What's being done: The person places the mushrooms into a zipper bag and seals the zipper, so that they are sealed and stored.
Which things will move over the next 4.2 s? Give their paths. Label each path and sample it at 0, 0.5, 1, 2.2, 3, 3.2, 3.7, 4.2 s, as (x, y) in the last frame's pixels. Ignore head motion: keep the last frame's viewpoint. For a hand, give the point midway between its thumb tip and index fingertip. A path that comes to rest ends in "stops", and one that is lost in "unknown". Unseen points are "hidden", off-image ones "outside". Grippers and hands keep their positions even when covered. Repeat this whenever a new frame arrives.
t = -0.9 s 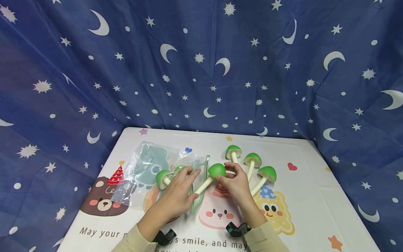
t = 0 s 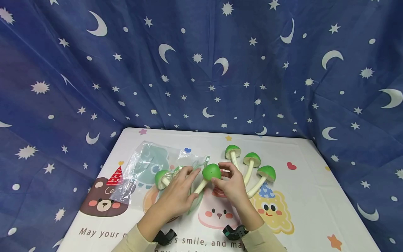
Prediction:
green-capped toy mushroom: (207, 178) (206, 179) (206, 183) (198, 181) (197, 181) stops
right hand: (214, 172) (214, 171) (214, 174) (203, 173) stops

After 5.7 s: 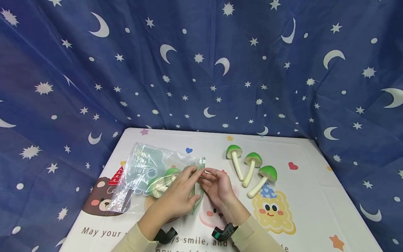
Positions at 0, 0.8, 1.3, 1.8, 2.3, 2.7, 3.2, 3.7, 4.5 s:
right hand: (207, 170) (204, 172) (198, 181) (195, 182) (195, 180) (195, 180) (193, 181) (198, 179) (196, 178)

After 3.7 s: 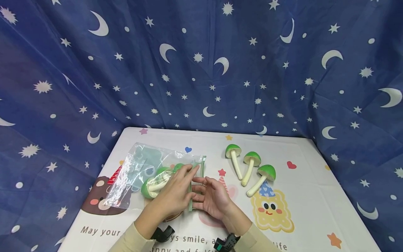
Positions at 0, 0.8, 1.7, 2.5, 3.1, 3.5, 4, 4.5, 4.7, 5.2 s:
right hand: (197, 178) (195, 177) (210, 173) (230, 169) (247, 164) (256, 165) (268, 164) (274, 166) (275, 167) (275, 170)

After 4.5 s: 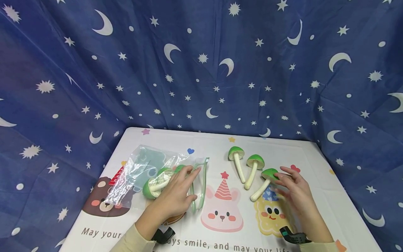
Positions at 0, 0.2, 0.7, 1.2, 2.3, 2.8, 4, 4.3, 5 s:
green-capped toy mushroom: (266, 183) (266, 183) (266, 183) (269, 184) (264, 188) (259, 190) (224, 192) (221, 190) (208, 186)
right hand: (278, 170) (280, 171) (279, 174) (276, 173) (267, 175) (262, 175) (229, 175) (223, 174) (211, 174)

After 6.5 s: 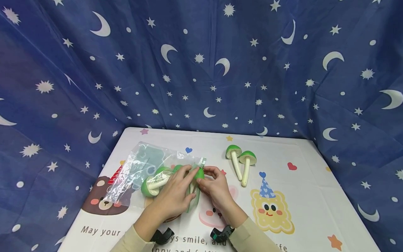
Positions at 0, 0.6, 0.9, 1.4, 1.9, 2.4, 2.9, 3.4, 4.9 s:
green-capped toy mushroom: (196, 179) (196, 179) (195, 179) (194, 179) (189, 173) (184, 170) (179, 169) stops
right hand: (199, 174) (199, 174) (199, 175) (200, 176) (200, 175) (199, 176) (197, 178) (198, 178) (216, 175)

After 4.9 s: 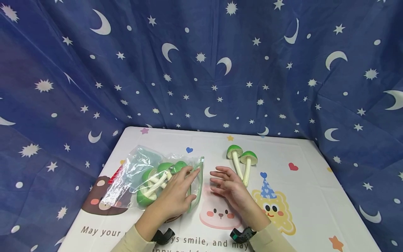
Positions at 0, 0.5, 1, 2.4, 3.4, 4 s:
right hand: (217, 176) (228, 174) (241, 170) (262, 162) (254, 156) (252, 152)

